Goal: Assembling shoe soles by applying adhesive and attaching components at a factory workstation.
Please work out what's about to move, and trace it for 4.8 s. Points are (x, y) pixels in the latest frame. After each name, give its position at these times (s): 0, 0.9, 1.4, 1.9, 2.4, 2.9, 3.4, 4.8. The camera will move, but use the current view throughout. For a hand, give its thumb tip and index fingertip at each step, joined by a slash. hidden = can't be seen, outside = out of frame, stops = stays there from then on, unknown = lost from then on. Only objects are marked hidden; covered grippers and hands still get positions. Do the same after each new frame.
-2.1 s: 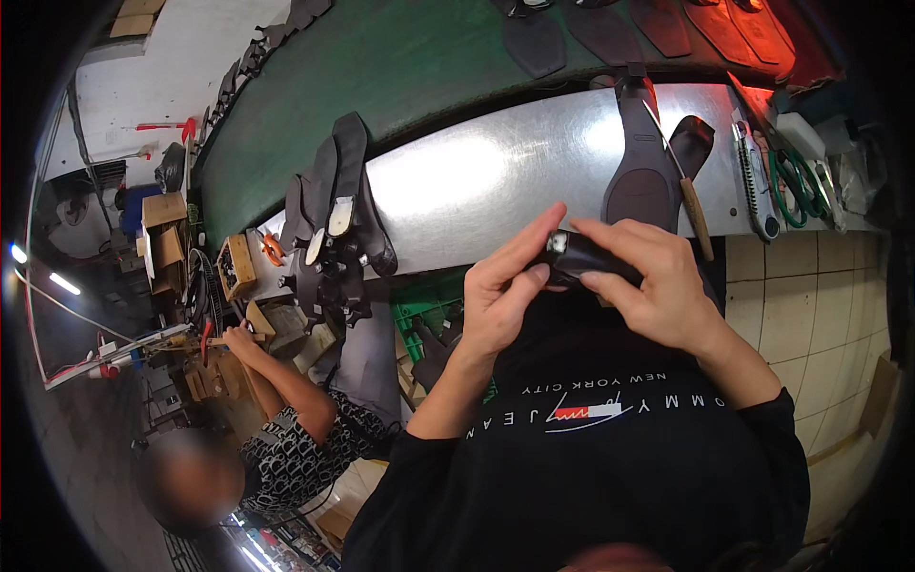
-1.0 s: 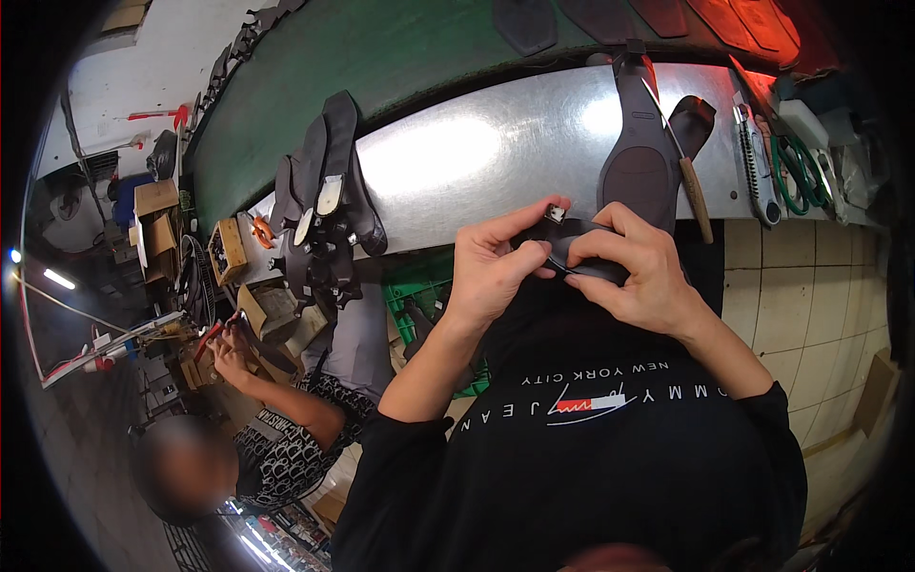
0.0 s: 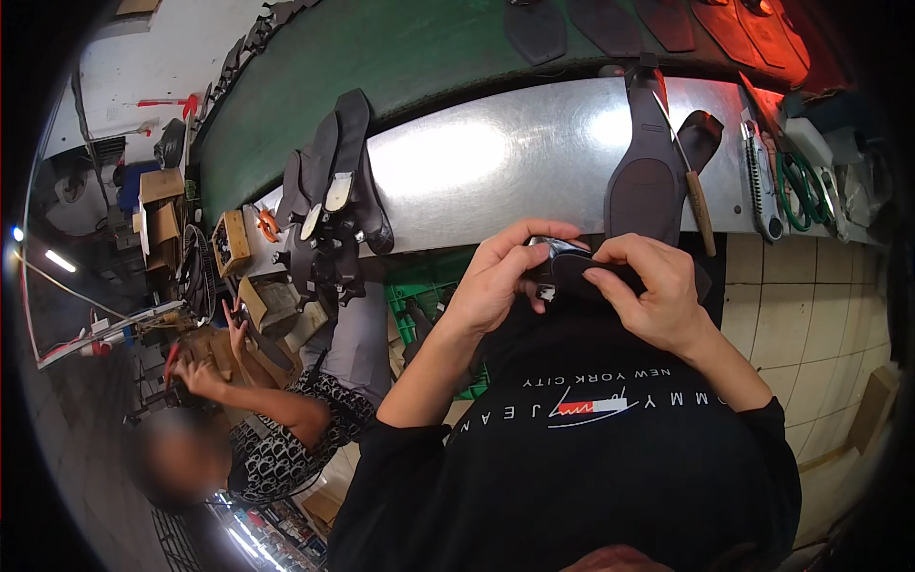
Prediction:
wooden-handled awl: (691, 176) (691, 176) (693, 151) (572, 275) (581, 259) (611, 247) (561, 272) (570, 234)
black shoe sole with heel: (600, 275) (584, 270) (526, 149) (576, 156) (596, 169) (599, 199) (606, 225) (560, 164)
left hand: (542, 241)/(569, 233) (524, 254)/(527, 241) (481, 212)/(499, 203) (508, 200)/(527, 204) (506, 196)/(533, 208) (447, 202)/(529, 218) (435, 197)/(521, 223) (537, 219)/(554, 220)
right hand: (597, 271)/(609, 260) (603, 234)/(598, 226) (694, 162)/(695, 133) (579, 283)/(559, 227) (595, 261)/(576, 217) (610, 232)/(599, 260) (562, 279)/(566, 274) (545, 277)/(538, 209)

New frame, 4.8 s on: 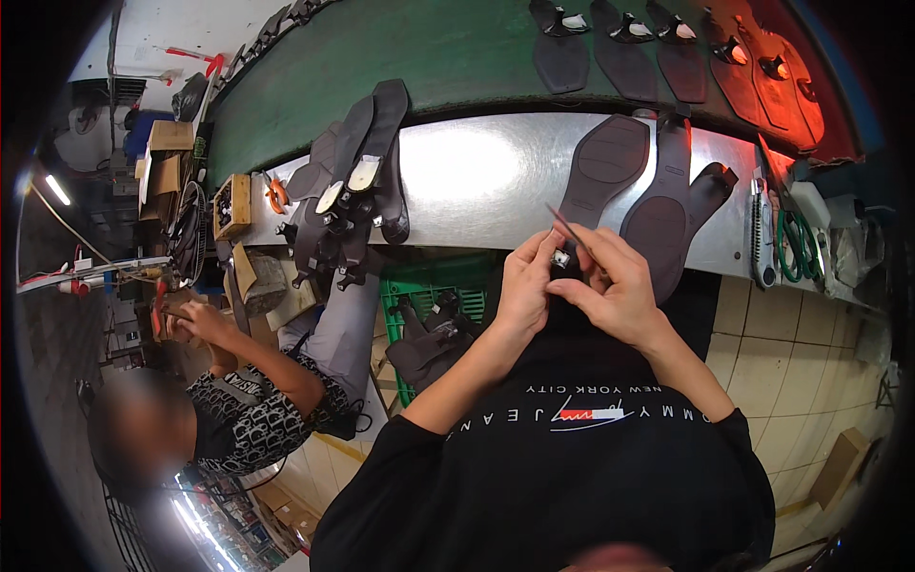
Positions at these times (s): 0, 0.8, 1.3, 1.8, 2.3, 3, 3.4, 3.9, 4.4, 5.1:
wooden-handled awl: (589, 252) (670, 230) (647, 224) (635, 252) (622, 261) (621, 264) (620, 266) hidden hidden (641, 254)
black shoe sole with heel: (592, 186) (451, 155) (319, 169) (324, 160) stops
left hand: (557, 234)/(571, 238) (424, 192)/(425, 174) (291, 217)/(296, 211) (590, 250)/(598, 234) (607, 260)/(616, 250) (607, 260)/(612, 255) (606, 259)/(612, 254) (604, 259)/(611, 255) (606, 261)/(612, 255) (566, 175)/(577, 185)
right hand: (559, 288)/(564, 223) (664, 220)/(654, 225) (650, 213)/(637, 227) (637, 238)/(631, 258) (623, 250)/(622, 275) unknown

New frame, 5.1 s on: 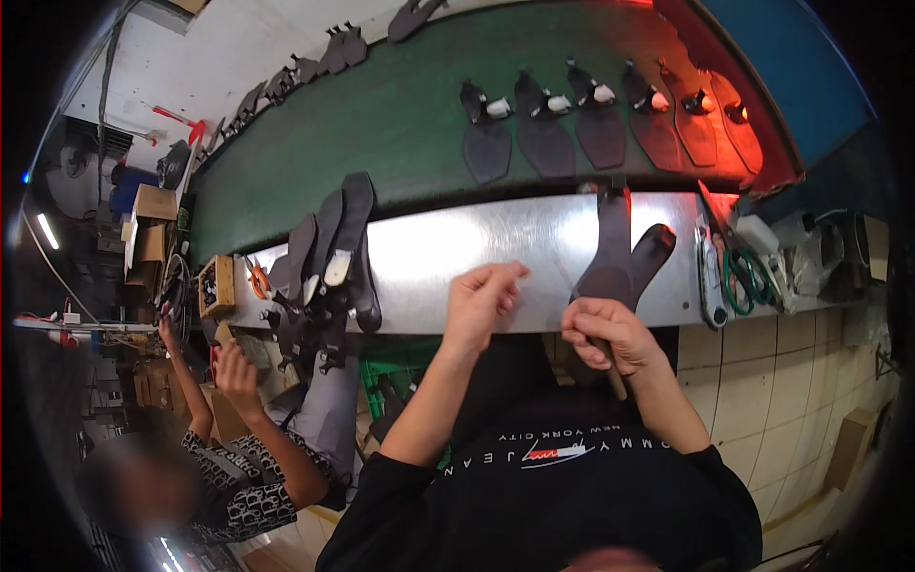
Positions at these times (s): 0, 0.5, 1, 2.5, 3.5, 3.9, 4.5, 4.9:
wooden-handled awl: (589, 326) (602, 249) (611, 249) (613, 264) stops
black shoe sole: (486, 142) (484, 154) (484, 133) (552, 360) (556, 358) (559, 361) (578, 357) (596, 357)
black shoe heel: (488, 109) (485, 115) (487, 121) (500, 349) (507, 345) (510, 346) (524, 347) (538, 353)
left hand: (514, 265)/(525, 271) (489, 114)/(471, 106) (484, 129)/(473, 117) (512, 359)/(511, 325) (514, 357)/(515, 323) (516, 359)/(517, 326) (517, 365)/(522, 329) (509, 372)/(525, 342)
right hand: (579, 313)/(574, 326) (609, 252)/(606, 232) (607, 255)/(608, 228) (578, 376)/(566, 337) (583, 377)/(570, 336) (583, 378)/(567, 339) (577, 377)/(564, 340) (572, 379)/(559, 345)

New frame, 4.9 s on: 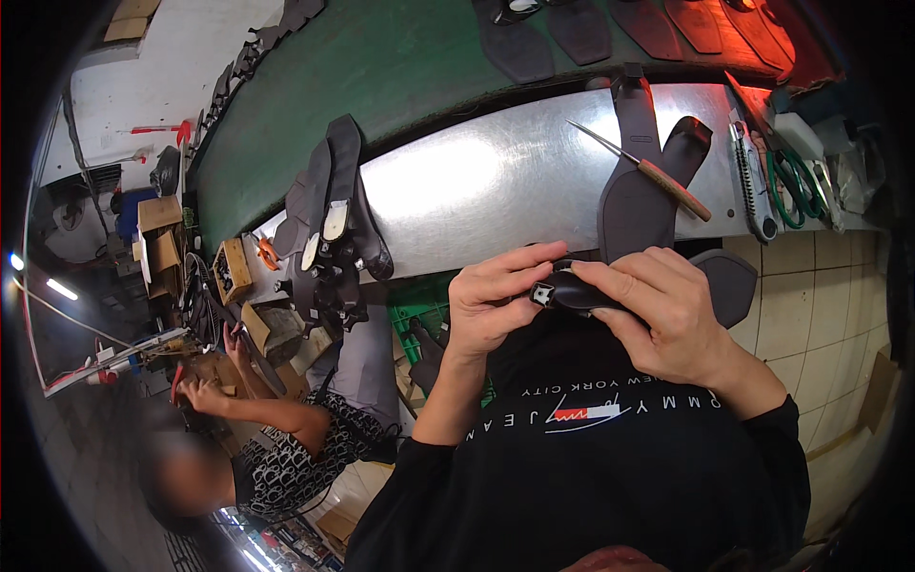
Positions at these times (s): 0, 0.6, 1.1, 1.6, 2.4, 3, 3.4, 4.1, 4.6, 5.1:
wooden-handled awl: (642, 164) (642, 164) (642, 164) (642, 164) (642, 164) (642, 164) (642, 164) (645, 173) (595, 243) (591, 250)
black shoe sole: (636, 290) (634, 281) (639, 274) (631, 276) (634, 288) (640, 291) (632, 289) (497, 157) (520, 144) (564, 153)
black shoe heel: (556, 292) (565, 269) (558, 266) (562, 262) (553, 298) (559, 312) (547, 304) (449, 260) (499, 255) (530, 273)
left hand: (536, 304)/(548, 267) (544, 286)/(558, 237) (547, 284)/(557, 236) (550, 275)/(560, 229) (539, 276)/(569, 255) (563, 287)/(575, 277) (564, 282)/(562, 275) (436, 244)/(446, 229) (480, 218)/(496, 219) (510, 221)/(531, 227)
right hand: (610, 309)/(589, 269) (601, 293)/(587, 258) (596, 300)/(586, 291) (590, 310)/(590, 286) (597, 294)/(613, 287) (597, 299)/(614, 297) (591, 301)/(601, 274) (660, 167)/(657, 148) (599, 254)/(574, 211) (588, 263)/(565, 239)

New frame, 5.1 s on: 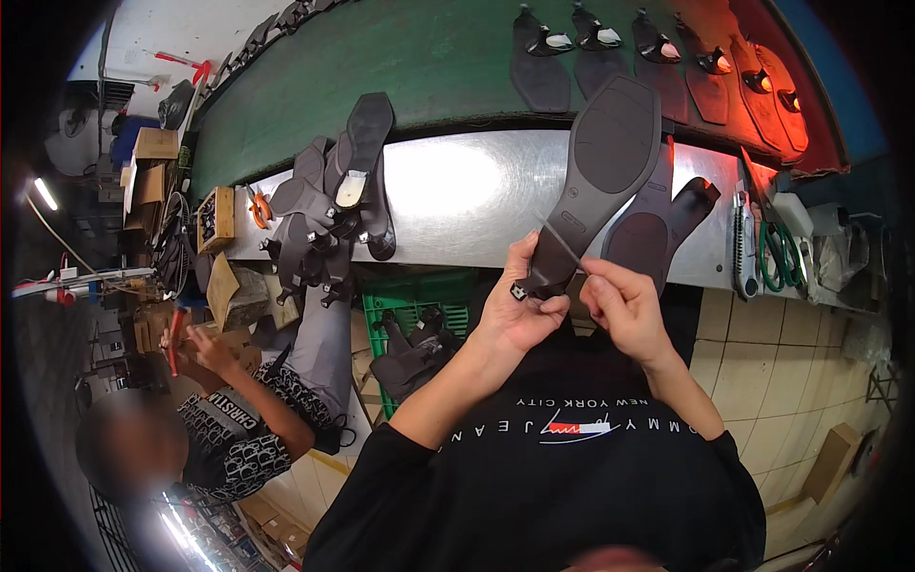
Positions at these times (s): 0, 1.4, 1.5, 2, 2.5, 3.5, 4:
wooden-handled awl: (589, 276) (574, 283) (571, 288) (582, 276) (654, 197) (663, 197) (662, 204)
black shoe sole: (592, 182) (526, 140) (499, 142) (330, 121) (368, 124) hidden hidden
black shoe sole: (540, 70) (540, 70) (540, 70) (540, 70) (540, 70) (584, 151) (628, 267)
black shoe heel: (533, 283) (519, 270) (519, 273) (345, 216) hidden hidden hidden
black shoe heel: (549, 41) (549, 41) (549, 41) (549, 41) (549, 41) (582, 109) (553, 261)
left hand: (527, 230)/(544, 241) (485, 201)/(522, 232) (501, 210)/(513, 242) (306, 215)/(336, 196) (399, 121)/(368, 105) (572, 123)/(567, 98) (537, 263)/(540, 230)
right hand: (592, 284)/(575, 258) (576, 295)/(576, 290) (570, 295)/(573, 292) (576, 284)/(573, 292) (667, 219)/(661, 197) (684, 215)/(684, 178) (620, 308)/(656, 273)

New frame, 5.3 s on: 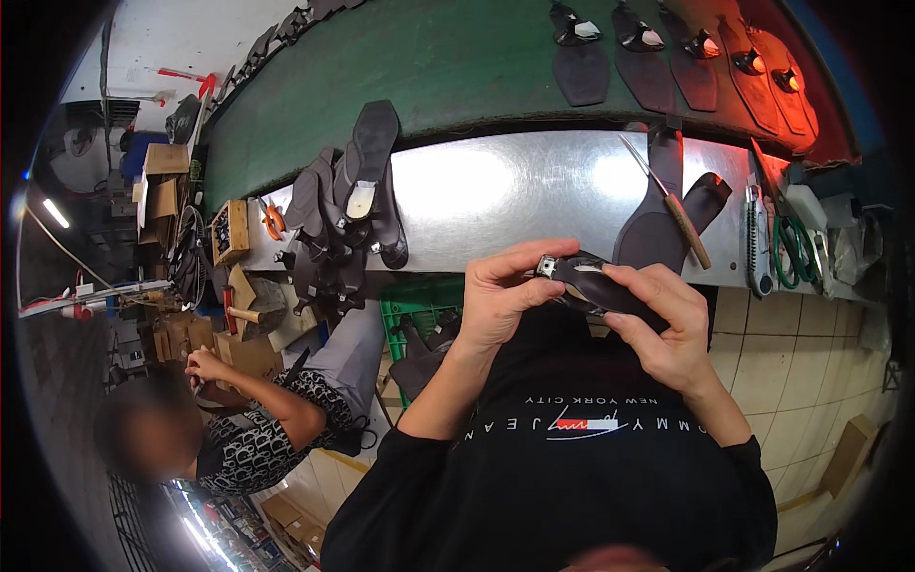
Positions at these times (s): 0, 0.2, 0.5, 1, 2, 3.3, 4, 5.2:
wooden-handled awl: (669, 199) (669, 199) (669, 199) (669, 199) (669, 199) (669, 199) (669, 199) (582, 307)
black shoe sole: (622, 296) (624, 301) (624, 306) (631, 309) (622, 307) (621, 321) (606, 323) (599, 199)
black shoe heel: (563, 272) (566, 274) (573, 289) (576, 294) (576, 283) (567, 318) (549, 317) (539, 289)
left hand: (559, 289)/(563, 248) (559, 292)/(564, 251) (555, 300)/(567, 264) (549, 306)/(572, 272) (561, 300)/(578, 257) (563, 288)/(583, 281) (574, 307)/(572, 303) (530, 235)/(548, 243)
right hand: (615, 318)/(614, 270) (615, 318)/(612, 272) (610, 325)/(612, 269) (606, 324)/(608, 272) (600, 340)/(597, 315) (599, 314)/(617, 311) (593, 320)/(599, 315) (586, 313)/(580, 253)

